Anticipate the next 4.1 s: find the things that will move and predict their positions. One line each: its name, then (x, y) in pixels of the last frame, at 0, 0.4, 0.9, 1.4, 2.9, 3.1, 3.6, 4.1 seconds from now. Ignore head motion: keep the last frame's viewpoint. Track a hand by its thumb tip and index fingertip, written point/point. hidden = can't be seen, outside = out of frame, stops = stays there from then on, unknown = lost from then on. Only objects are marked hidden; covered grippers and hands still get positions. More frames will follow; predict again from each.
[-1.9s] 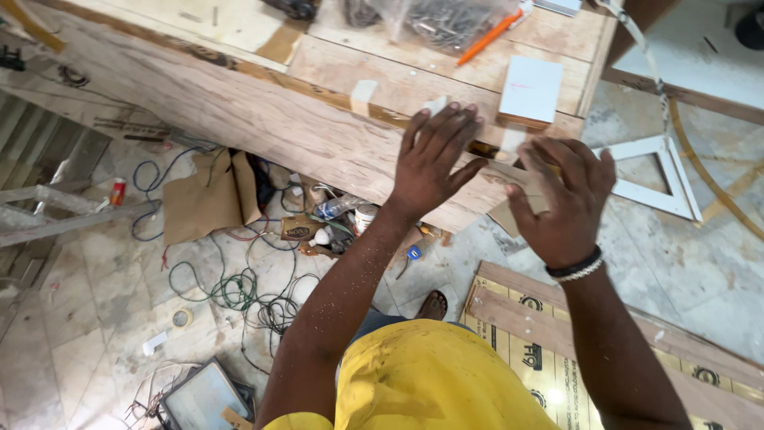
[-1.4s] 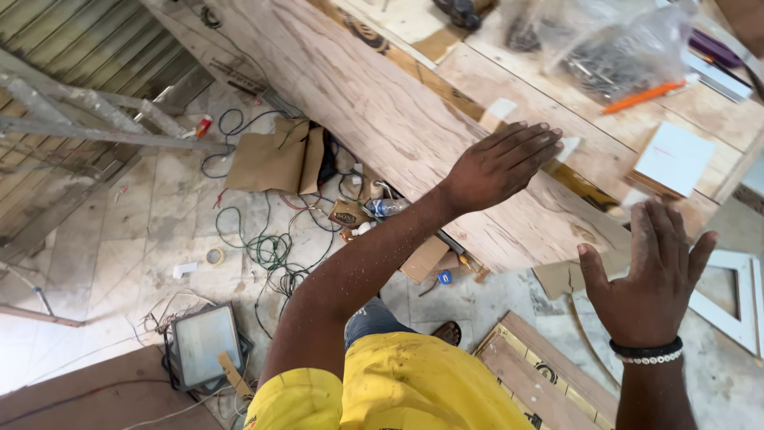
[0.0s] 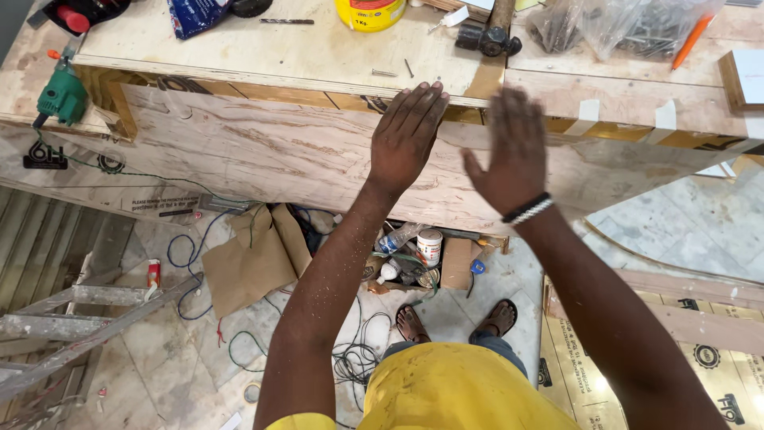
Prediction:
long white printed edge strip: (763, 22) (763, 22) (763, 22) (763, 22) hidden (711, 5) (664, 69) (682, 77)
left hand: (434, 121)/(444, 91) (404, 116)/(412, 87) (411, 114)/(405, 88) (428, 115)/(395, 94) (451, 123)/(424, 87) (559, 144)/(532, 106) outside/(730, 87) (749, 64)/(704, 70)
right hand: (466, 149)/(498, 93) (450, 152)/(475, 92) (443, 159)/(467, 98) (588, 121)/(603, 90) unknown

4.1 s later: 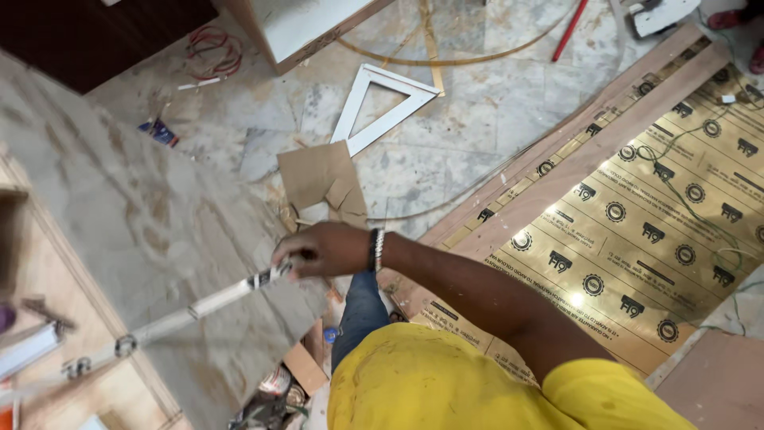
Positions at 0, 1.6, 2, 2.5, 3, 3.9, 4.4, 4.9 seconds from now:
long white printed edge strip: (155, 328) hidden (236, 263) (236, 263) hidden hidden hidden hidden
left hand: (155, 339)/(146, 340) (255, 78)/(250, 79) (226, 125)/(221, 132) (151, 152)/(182, 183) (189, 183)/(211, 195) (122, 145)/(142, 155) outside outside
right hand: (291, 281)/(279, 265) (287, 48)/(284, 69) (288, 34)/(285, 45) (130, 48)/(135, 60) (74, 80)/(81, 90) outside outside outside

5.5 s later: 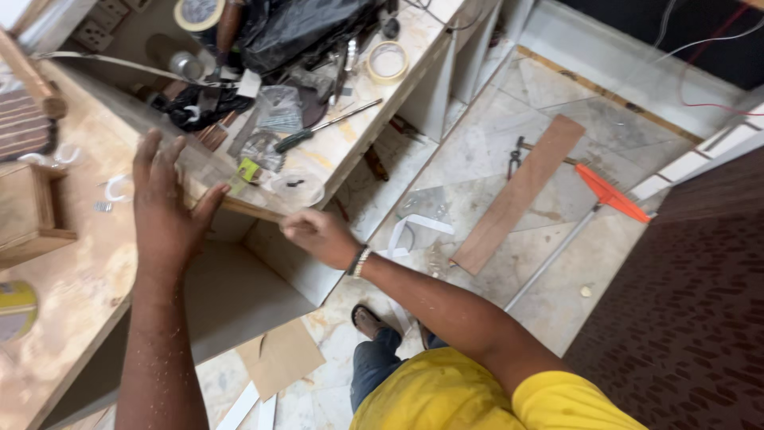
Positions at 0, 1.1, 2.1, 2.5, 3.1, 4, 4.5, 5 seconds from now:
left hand: (224, 190)/(176, 140) (425, 270)/(420, 212) (643, 3)/outside outside outside outside outside outside
right hand: (289, 234)/(286, 228) (447, 210)/(418, 205) (598, 26)/(556, 27) outside outside outside outside outside

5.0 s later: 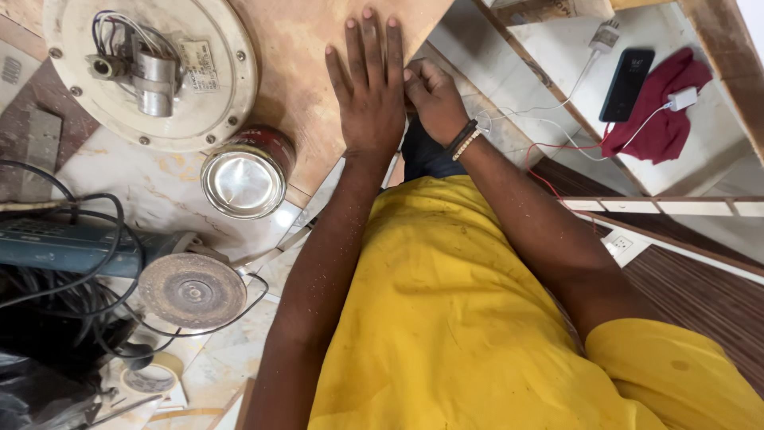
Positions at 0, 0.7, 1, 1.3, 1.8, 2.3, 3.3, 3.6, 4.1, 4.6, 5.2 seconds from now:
white sliding tray: hidden hidden hidden hidden hidden hidden hidden hidden (197, 332) (234, 337) (211, 354)
left hand: (396, 69)/(386, 23) (399, 65)/(387, 14) (413, 120)/(380, 86) (417, 218)/(400, 213) (425, 218)/(407, 213) (323, 223)/(311, 217) (287, 209)/(309, 190) (210, 314)/(215, 293) (214, 341)/(226, 327) (239, 370)/(246, 355) (207, 424)/(214, 419)
right hand: (407, 74)/(401, 81) (403, 66)/(396, 69) (406, 66)/(402, 59) (401, 49)/(397, 50) (391, 60)/(389, 70) (392, 49)/(397, 54) (317, 278)/(314, 271) (289, 326)/(284, 319) (271, 356)/(268, 348) (234, 382)/(233, 381) (251, 366)/(243, 364)

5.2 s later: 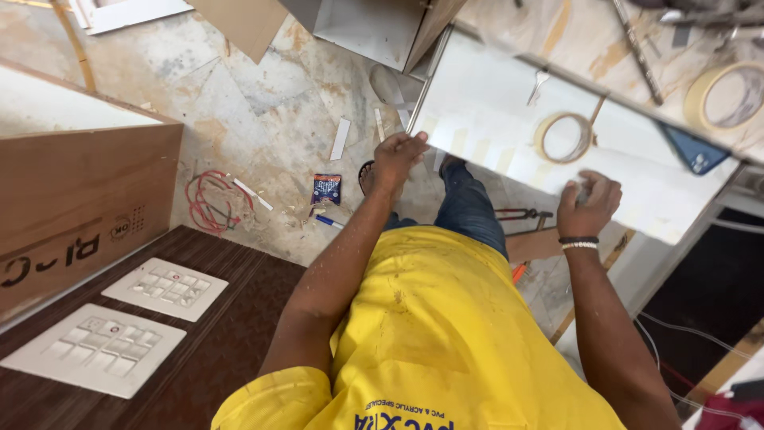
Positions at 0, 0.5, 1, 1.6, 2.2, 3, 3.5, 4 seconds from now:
white sliding tray: (573, 131) (570, 141) (574, 141) (568, 139) (571, 160) (569, 152) stops
piece of masking tape: (430, 125) (430, 125) (430, 125) (430, 125) (419, 134) (412, 167) (433, 183) hidden
left hand: (424, 136)/(418, 143) (418, 151)/(420, 151) (423, 158)/(425, 155) (445, 156)/(442, 167) (405, 145)/(405, 144) (412, 143)/(413, 140) (411, 153)/(408, 157) (427, 150)/(423, 160)
right hand: (571, 186)/(580, 177) (548, 201)/(572, 186) (544, 203)/(570, 189) (509, 228)/(542, 201) (430, 143)/(434, 127) (414, 178)/(417, 177) (426, 197)/(432, 194) (458, 180)/(475, 188)

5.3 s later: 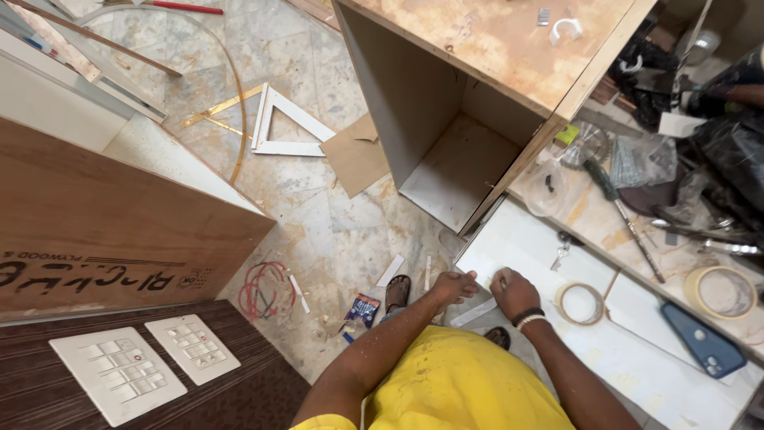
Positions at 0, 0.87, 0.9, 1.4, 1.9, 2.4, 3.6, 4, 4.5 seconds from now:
piece of masking tape: (510, 290) (510, 290) (510, 290) (510, 290) (510, 290) (511, 291) (499, 343) (515, 385) hidden
left hand: (475, 275)/(473, 286) (471, 275)/(469, 288) (472, 275)/(469, 287) (479, 277)/(470, 289) (489, 276)/(480, 290) (487, 284)/(482, 296) (495, 301)/(487, 308) (498, 302)/(489, 312) (494, 313)/(491, 313)
right hand: (492, 281)/(495, 282) (485, 313)/(481, 319) (485, 312)/(480, 318) (528, 349)/(525, 353) (519, 308)/(529, 313) (507, 291)/(515, 292) (500, 350)/(502, 354) (519, 362)/(530, 372) (528, 307)/(535, 303)

